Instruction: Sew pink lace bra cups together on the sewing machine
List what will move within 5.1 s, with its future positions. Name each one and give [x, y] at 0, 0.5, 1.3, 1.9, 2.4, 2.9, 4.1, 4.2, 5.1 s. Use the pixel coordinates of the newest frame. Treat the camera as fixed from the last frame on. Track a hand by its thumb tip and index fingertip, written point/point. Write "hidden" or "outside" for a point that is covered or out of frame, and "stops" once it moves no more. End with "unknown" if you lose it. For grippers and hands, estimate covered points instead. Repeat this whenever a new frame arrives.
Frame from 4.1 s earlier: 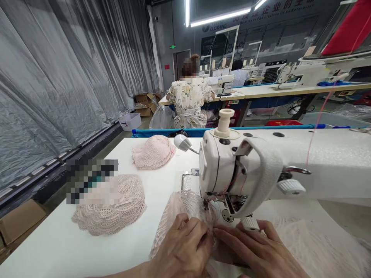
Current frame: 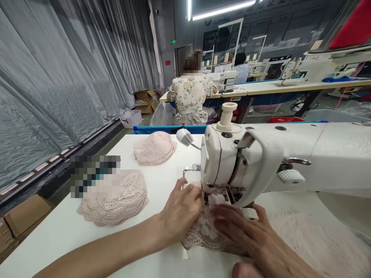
pink lace bra cup piece: [204, 218] [210, 215] [205, 211] [204, 208] [197, 189] [196, 186] [191, 182] [189, 179] [151, 271]
left hand: [203, 205]/[200, 212] [205, 227]/[211, 231] [208, 233]/[207, 243] [211, 237]/[212, 238] [207, 211]/[210, 210] [205, 214]/[212, 211] [199, 213]/[202, 211] [199, 208]/[202, 201] outside
right hand: [221, 256]/[212, 223] [226, 242]/[226, 240] [239, 250]/[219, 250] [227, 260]/[217, 247] [219, 228]/[213, 206] [234, 224]/[228, 222] unknown

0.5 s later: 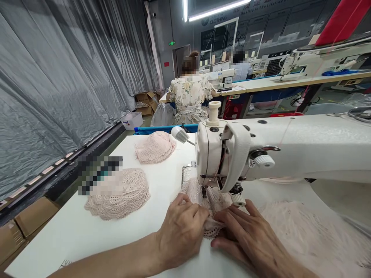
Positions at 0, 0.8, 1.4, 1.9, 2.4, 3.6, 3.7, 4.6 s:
pink lace bra cup piece: [206, 205] [202, 202] [200, 199] [194, 183] [193, 180] [189, 177] [187, 174] [153, 253]
left hand: [201, 216]/[207, 219] [204, 221]/[203, 230] [207, 224]/[208, 226] [204, 202]/[207, 201] [202, 205]/[208, 203] [196, 205]/[199, 203] [196, 200]/[199, 194] outside
right hand: [218, 226]/[219, 226] [230, 233]/[214, 236] [219, 241]/[212, 232] [214, 216]/[209, 197] [227, 211]/[223, 211] unknown

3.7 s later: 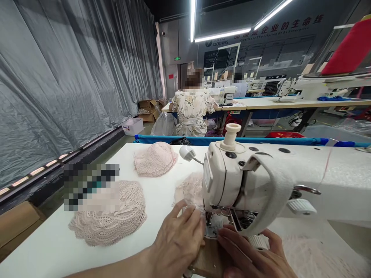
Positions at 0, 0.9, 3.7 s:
pink lace bra cup piece: [190, 195] outside [166, 234]
left hand: [200, 228]/[204, 221] outside [203, 254]/[203, 261]

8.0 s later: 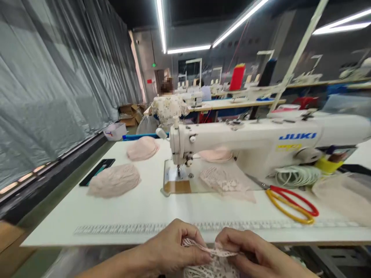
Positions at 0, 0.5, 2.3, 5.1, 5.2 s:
pink lace bra cup piece: [209, 263] outside [151, 233] [161, 169] [160, 168]
pink lace bra cup piece: [227, 181] [227, 181] [227, 181] [227, 181] [224, 171]
left hand: [216, 259]/[205, 255] outside [160, 206]/[157, 213] [179, 175]/[181, 176] [179, 174]/[182, 175]
right hand: [221, 248]/[220, 259] outside [167, 210]/[177, 227] [192, 175]/[191, 182] [198, 170]/[198, 178]

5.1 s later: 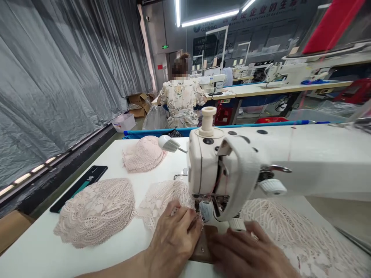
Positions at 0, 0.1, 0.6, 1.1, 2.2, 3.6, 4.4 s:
pink lace bra cup piece: [293, 236] [296, 225] [255, 219] [243, 213] [233, 215] [234, 217] [228, 217]
left hand: [199, 222]/[202, 222] [199, 222]/[203, 222] [199, 226]/[197, 230] [197, 228]/[196, 227] [200, 229]/[200, 224] [203, 236]/[202, 225] [206, 235]/[200, 222]
right hand: [232, 242]/[226, 249] [244, 229]/[240, 240] [221, 231]/[218, 242] [217, 227]/[207, 223] [214, 231]/[201, 220] [212, 232]/[203, 221] [206, 241]/[203, 236]

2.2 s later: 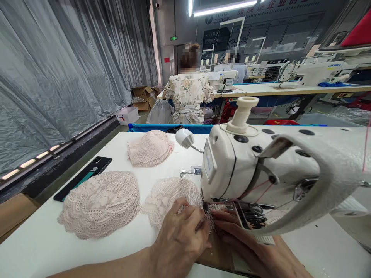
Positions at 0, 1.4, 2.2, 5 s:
left hand: [209, 231]/[209, 227] [212, 239]/[211, 228] [216, 238]/[210, 224] [206, 229]/[209, 228]
right hand: [227, 237]/[211, 222] [225, 237]/[212, 223] [217, 246]/[212, 240] unknown

